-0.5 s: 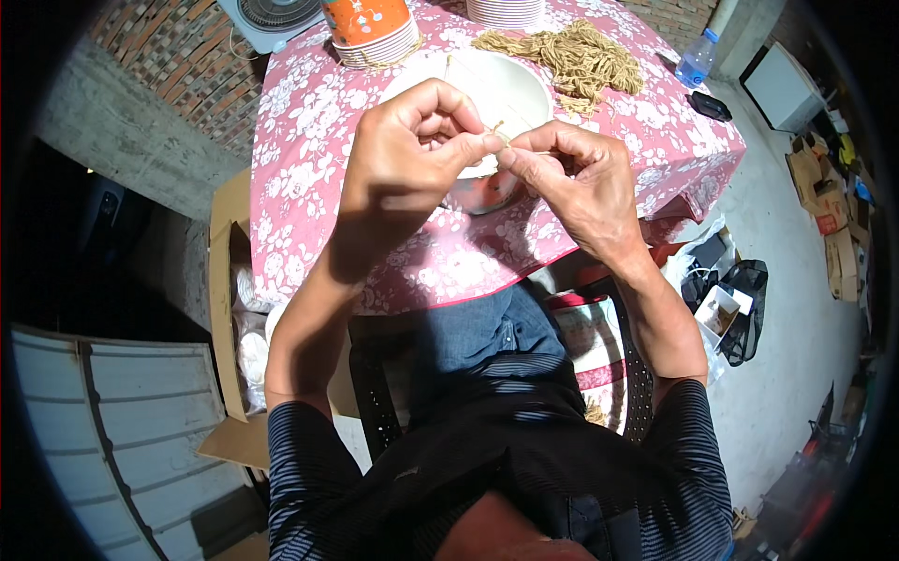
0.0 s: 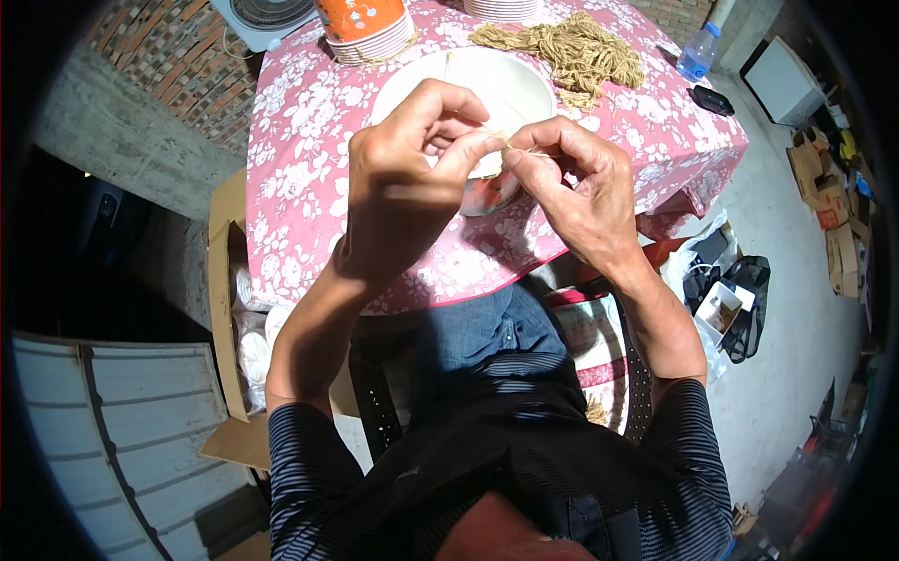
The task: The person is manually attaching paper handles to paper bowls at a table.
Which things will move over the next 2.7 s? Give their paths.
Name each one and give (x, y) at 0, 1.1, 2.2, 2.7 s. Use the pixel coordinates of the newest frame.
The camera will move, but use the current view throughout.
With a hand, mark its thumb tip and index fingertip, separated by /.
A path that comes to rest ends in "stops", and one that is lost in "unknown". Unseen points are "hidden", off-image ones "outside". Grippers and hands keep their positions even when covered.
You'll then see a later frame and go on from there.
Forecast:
orange and white paper bowl: (471, 123) (471, 123) (449, 144) (441, 147)
tan twisted paper handle cord: (506, 142) (504, 143) (520, 135) (512, 69)
left hand: (490, 134)/(486, 126) (496, 130)/(496, 139) (494, 156)/(485, 156) (444, 145)/(435, 133)
right hand: (514, 157)/(511, 153) (513, 152)/(514, 139) (524, 131)/(537, 127) (548, 19)/(550, 32)

